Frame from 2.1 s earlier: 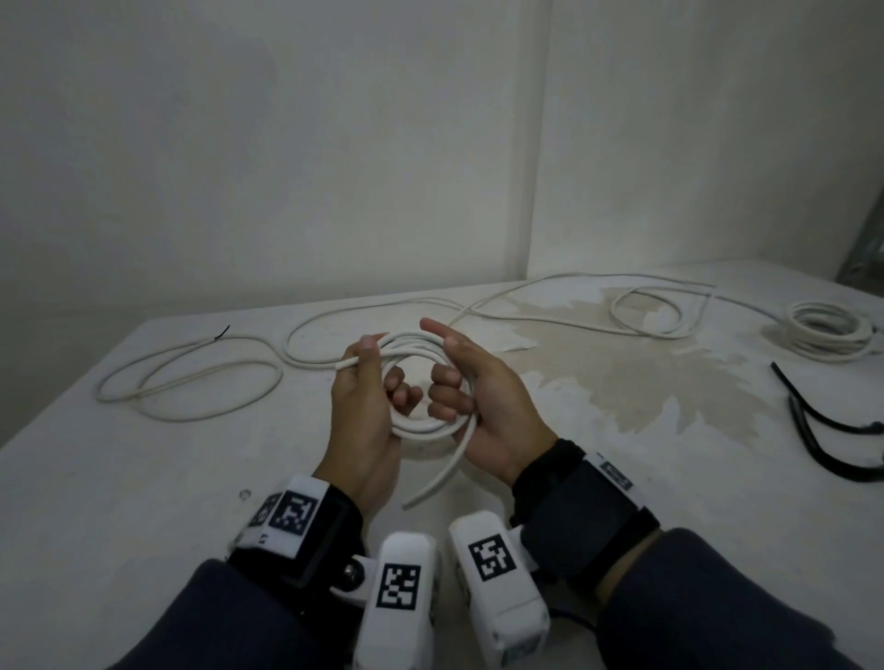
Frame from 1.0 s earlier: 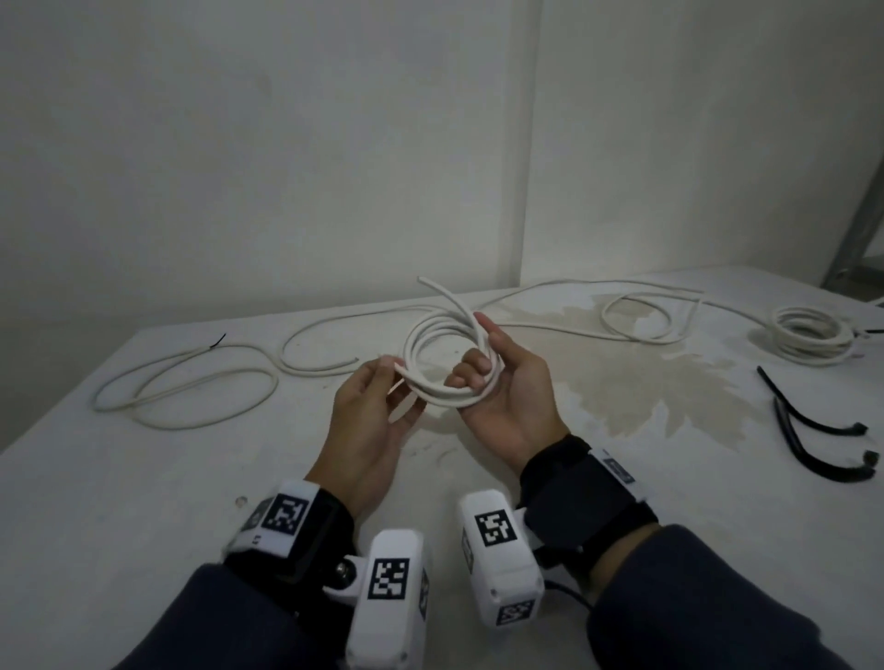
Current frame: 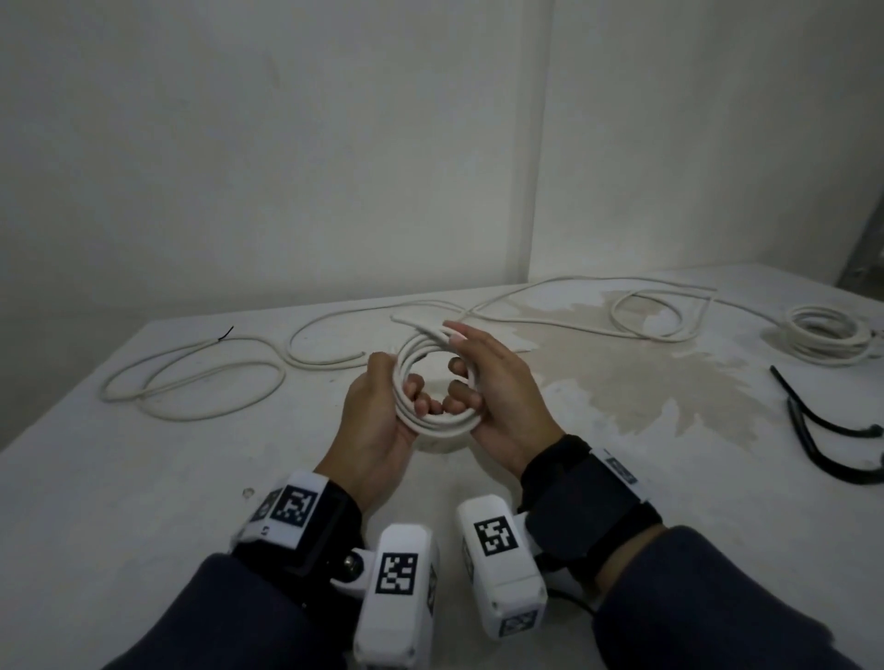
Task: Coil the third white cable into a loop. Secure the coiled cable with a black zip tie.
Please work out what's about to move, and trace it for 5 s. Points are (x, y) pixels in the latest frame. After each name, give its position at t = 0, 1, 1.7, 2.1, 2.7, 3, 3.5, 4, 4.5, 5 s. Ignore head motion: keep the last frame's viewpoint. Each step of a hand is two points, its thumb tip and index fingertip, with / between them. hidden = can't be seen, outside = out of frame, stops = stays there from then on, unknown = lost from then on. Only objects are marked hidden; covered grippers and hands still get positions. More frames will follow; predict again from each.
white cable: (437, 385) (426, 404) (427, 417) (437, 417) (431, 432) (432, 430) (443, 422) (462, 434) (492, 429) (491, 428)
left hand: (400, 355)/(413, 364) (400, 346)/(398, 369) (399, 359)/(406, 374) (410, 356)/(420, 360) (418, 369)/(425, 370) (413, 369)/(433, 364) (418, 355)/(413, 362) (453, 373)/(444, 388) (479, 373)/(472, 386) (481, 372)/(473, 385)
right hand: (451, 339)/(443, 326) (434, 353)/(428, 344) (448, 373)/(434, 372) (453, 374)/(439, 378) (421, 389)/(410, 353) (421, 386)/(414, 372) (435, 369)/(430, 355) (583, 365)/(577, 355) (793, 423)/(823, 426) (787, 430)/(826, 417)

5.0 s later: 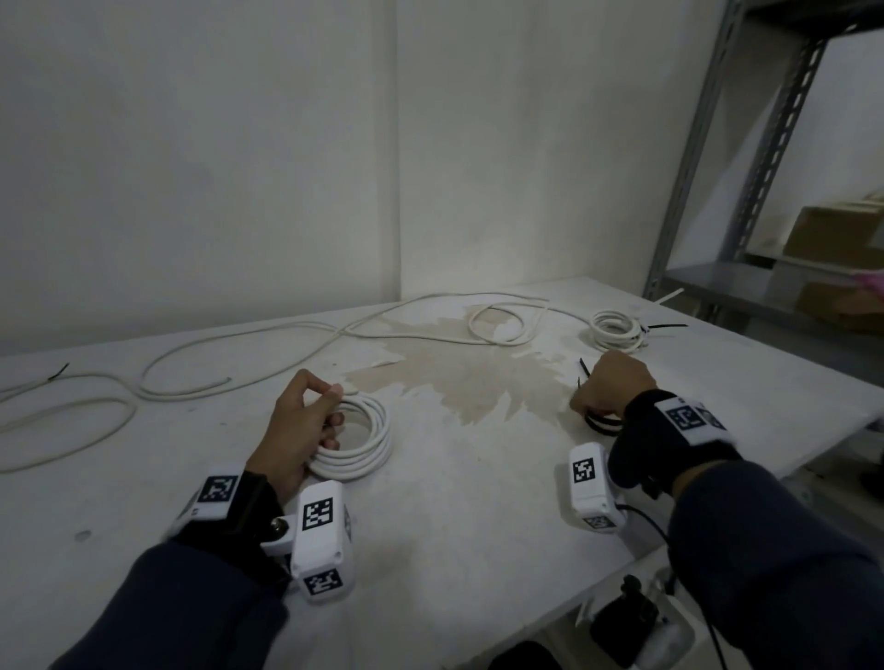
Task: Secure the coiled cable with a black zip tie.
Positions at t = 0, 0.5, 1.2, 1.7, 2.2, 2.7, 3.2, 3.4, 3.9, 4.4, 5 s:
white cable: (349, 435) (343, 439) (306, 444) (314, 449) (308, 441) (305, 434) (304, 435) (304, 436) (309, 439) stops
black zip tie: (590, 417) (492, 379) (295, 372) (305, 391) (300, 386) (299, 384) (293, 391) stops
left hand: (338, 385)/(329, 398) (331, 388)/(319, 401) (297, 387)/(282, 398) (303, 390)/(297, 399) (294, 381)/(283, 397) (285, 378)/(299, 361) (283, 378)/(302, 363) (286, 377)/(303, 360) (292, 380)/(313, 367) (290, 383)/(310, 374) (294, 385)/(312, 377)
right hand: (580, 406)/(599, 392) (485, 383)/(494, 379) (298, 394)/(309, 380) (313, 418)/(316, 406) (295, 393)/(307, 397) (306, 356)/(304, 339) (297, 386)/(296, 360) (297, 384)/(297, 363) (305, 372)/(303, 360) (293, 398)/(293, 366) (293, 400)/(299, 368)

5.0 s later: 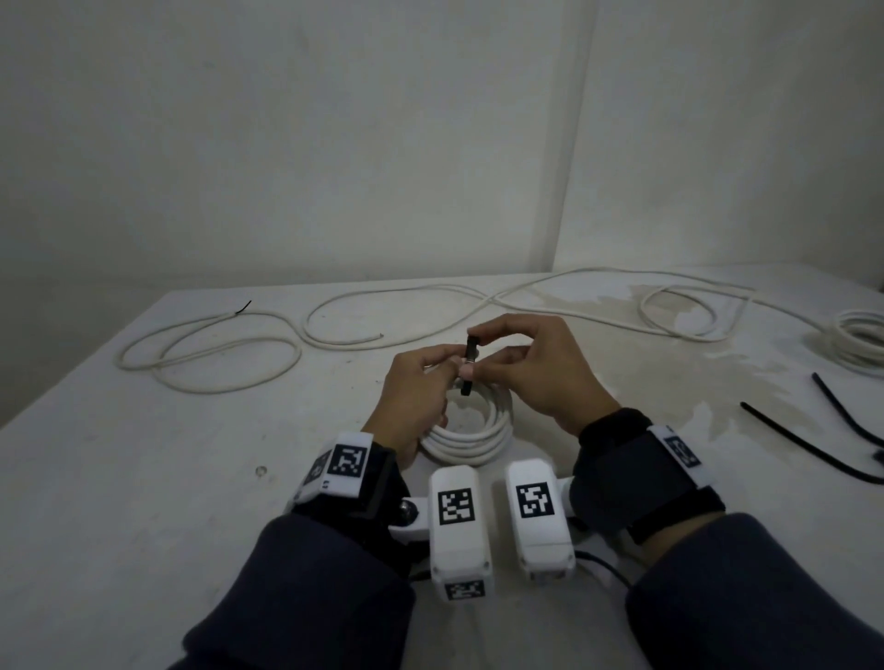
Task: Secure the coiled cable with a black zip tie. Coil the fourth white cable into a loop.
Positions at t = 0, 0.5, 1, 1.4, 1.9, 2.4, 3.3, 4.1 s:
white cable: (466, 420) (470, 419) (474, 421) (478, 423) (484, 429) (482, 424) (483, 434) (539, 404)
black zip tie: (468, 365) (477, 358) (479, 357) (487, 362) (500, 365) (491, 355) (495, 357) (544, 326)
left hand: (456, 354)/(474, 348) (464, 350)/(478, 341) (469, 352)/(474, 359) (473, 356)/(479, 361) (479, 369)/(496, 377) (474, 359)/(487, 370) (481, 367)/(489, 384) (523, 335)/(541, 348)
right hand: (459, 371)/(467, 336) (466, 356)/(477, 342) (469, 351)/(477, 339) (489, 333)/(495, 317) (502, 328)/(511, 329) (492, 324)/(500, 321) (489, 357)/(506, 358) (544, 378)/(548, 369)

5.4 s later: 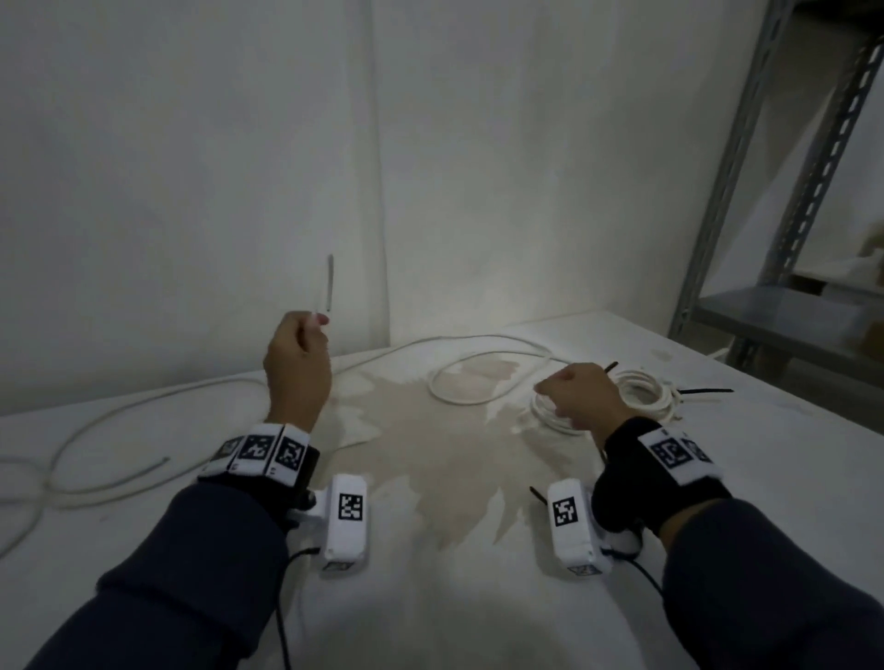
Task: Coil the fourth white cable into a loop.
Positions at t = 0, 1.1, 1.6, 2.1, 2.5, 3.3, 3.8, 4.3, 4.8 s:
black zip tie: (609, 367) (593, 382) (593, 382) (593, 382) (593, 382) (593, 382) hidden hidden hidden
white cable: (323, 318) (264, 466) (97, 387) (61, 315) (113, 356) (82, 557) (37, 537) (92, 558) (96, 564)
left hand: (310, 320)/(330, 326) (246, 457)/(259, 438) (45, 331)/(44, 338) outside (14, 273)/(48, 260) (54, 575)/(93, 598) outside/(16, 524) (75, 631)/(95, 604) (46, 602)/(45, 562)
right hand: (535, 387)/(544, 399) (437, 491)/(403, 488) (401, 450)/(386, 454) (369, 366)/(346, 394) (361, 398)/(349, 419) (299, 464)/(274, 455) (111, 531)/(102, 541) (87, 592)/(91, 557) outside/(46, 518)

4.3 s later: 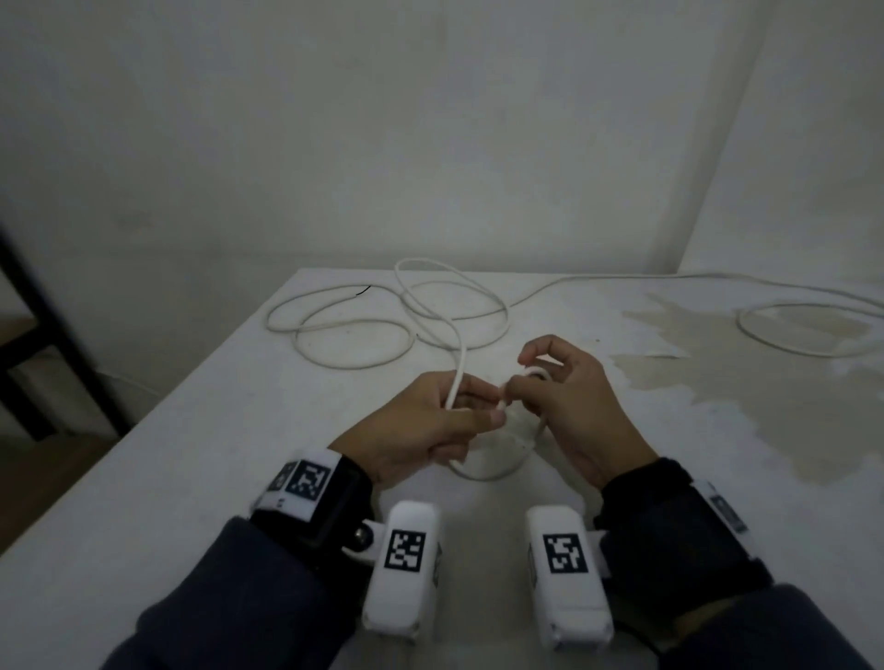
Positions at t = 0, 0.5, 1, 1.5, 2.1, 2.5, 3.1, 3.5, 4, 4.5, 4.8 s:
white cable: (457, 380) (463, 389) (474, 400) (478, 401) (460, 372) (468, 361) (475, 382) (504, 380) (505, 381) (512, 337) (536, 321)
left hand: (498, 417)/(503, 405) (477, 391)/(480, 362) (472, 426)/(465, 402) (493, 389)/(486, 396) (457, 358)/(444, 370) (488, 377)/(486, 371) (426, 352)/(441, 351) (480, 364)/(507, 344) (483, 350)/(509, 365) (492, 293)/(512, 325) (542, 271)/(551, 298)
right hand: (504, 394)/(521, 368) (478, 406)/(489, 330) (485, 378)/(468, 365) (491, 364)/(500, 382) (464, 394)/(471, 398) (516, 342)/(496, 370) (534, 337)/(529, 360) (514, 345)/(536, 374) (515, 361)/(499, 368) (511, 312)/(513, 317) (548, 289)/(558, 236)

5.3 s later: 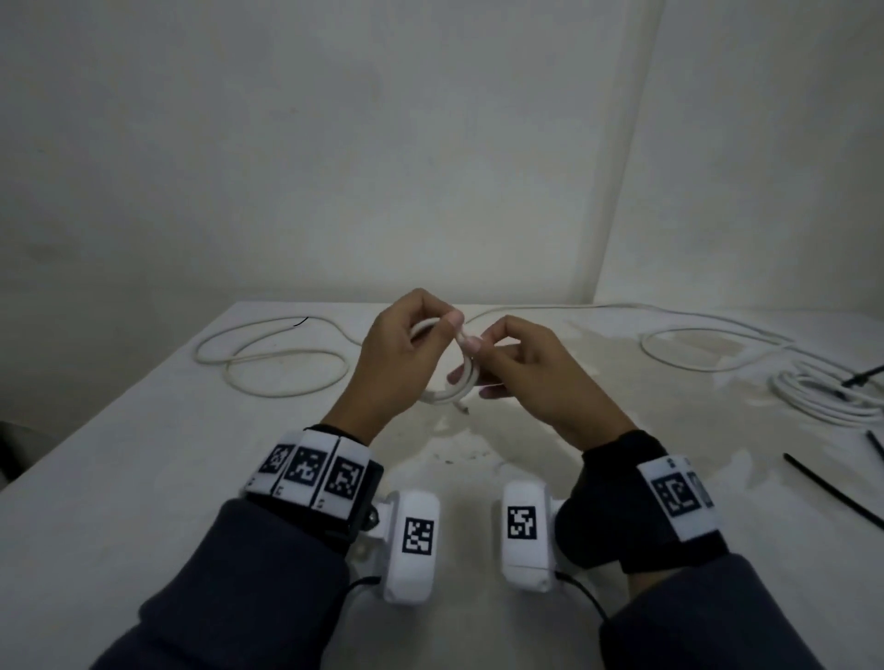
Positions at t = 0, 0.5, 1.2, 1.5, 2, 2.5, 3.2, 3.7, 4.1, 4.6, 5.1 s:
white cable: (443, 359) (459, 356) (481, 344) (467, 372) (462, 390) (454, 399) (449, 368) (443, 356) (447, 352) (465, 368) (603, 365)
left hand: (458, 311)/(454, 327) (441, 307)/(449, 318) (394, 336)/(386, 324) (416, 335)/(424, 309) (441, 336)/(460, 330) (446, 353)/(465, 357) (458, 315)/(448, 327) (443, 297)/(437, 318) (425, 290)/(430, 315) (445, 307)/(455, 326) (476, 384)/(478, 408)
right hand: (465, 337)/(475, 355) (473, 330)/(457, 341) (520, 327)/(498, 320) (498, 346)/(473, 353) (469, 355)/(476, 364) (457, 362)/(462, 370) (460, 336)/(483, 328) (486, 325)/(488, 333) (478, 327)/(458, 317) (484, 333)/(475, 340) (640, 349)/(632, 344)

